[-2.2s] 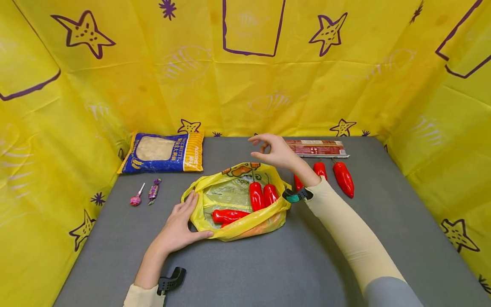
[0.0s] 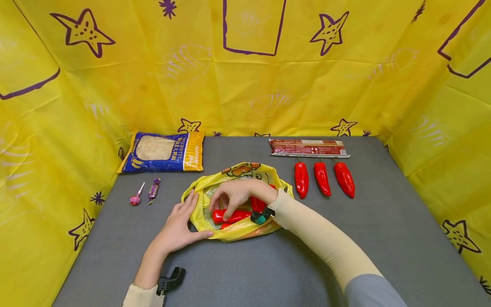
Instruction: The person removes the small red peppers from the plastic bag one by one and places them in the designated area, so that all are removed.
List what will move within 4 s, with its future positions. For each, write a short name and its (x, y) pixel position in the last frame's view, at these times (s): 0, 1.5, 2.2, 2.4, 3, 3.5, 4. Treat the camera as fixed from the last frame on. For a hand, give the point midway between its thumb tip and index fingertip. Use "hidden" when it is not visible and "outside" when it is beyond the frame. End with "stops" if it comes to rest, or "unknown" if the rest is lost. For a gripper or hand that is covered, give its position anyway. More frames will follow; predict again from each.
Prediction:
small red pepper: (230, 216) (233, 196) (240, 178) (247, 175) (286, 177) (323, 176) (351, 174)
right hand: (213, 218) (212, 190) (223, 167) (231, 163) (273, 162) (316, 159) (345, 158)

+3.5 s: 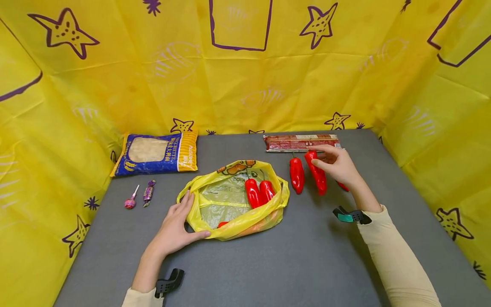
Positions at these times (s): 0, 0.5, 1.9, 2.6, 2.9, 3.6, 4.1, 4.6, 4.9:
small red pepper: (316, 171) (344, 168) (358, 171) stops
right hand: (310, 154) (339, 152) (350, 155) (353, 154) (355, 154) (348, 147) (315, 144) (270, 144) (250, 144)

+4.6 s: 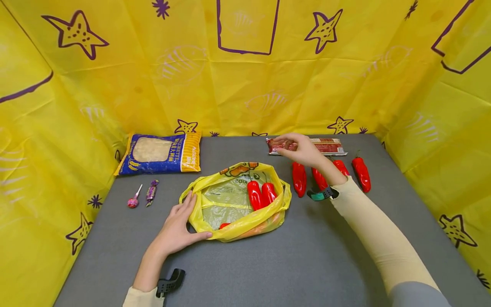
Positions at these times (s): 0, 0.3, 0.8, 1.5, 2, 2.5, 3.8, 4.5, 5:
small red pepper: (226, 225) (226, 225) (226, 225) (226, 225) (226, 225) (227, 226) (232, 212) (232, 210) (232, 204)
right hand: (273, 147) (253, 146) (223, 157) (200, 190) (210, 220) (217, 231) (216, 217) (215, 214) (213, 202)

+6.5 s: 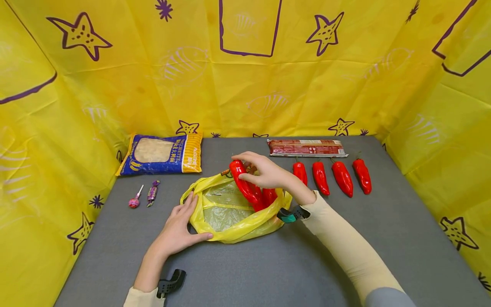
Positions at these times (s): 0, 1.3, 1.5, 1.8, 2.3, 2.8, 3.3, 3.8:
small red pepper: (244, 182) (317, 211) (316, 215) (316, 215) (317, 213) (318, 212) (315, 206) (315, 206)
right hand: (232, 169) (314, 195) (313, 200) (311, 201) (311, 200) (312, 201) (316, 197) (307, 185)

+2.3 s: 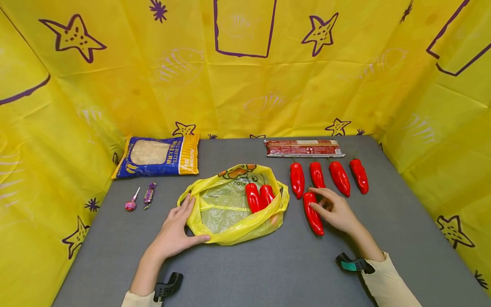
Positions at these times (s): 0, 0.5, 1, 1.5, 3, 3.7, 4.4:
right hand: (308, 200) (309, 201) (313, 197) (304, 186) (240, 156) (236, 177) (239, 191)

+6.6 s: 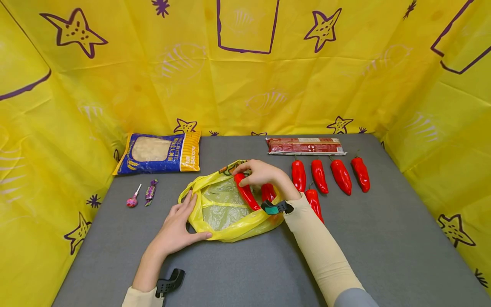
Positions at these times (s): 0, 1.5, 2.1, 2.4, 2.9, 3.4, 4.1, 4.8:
small red pepper: (245, 190) (311, 186) (333, 203) (338, 208) (339, 212) (339, 212) (333, 211) (334, 210)
right hand: (232, 180) (307, 172) (329, 187) (332, 192) (332, 195) stops

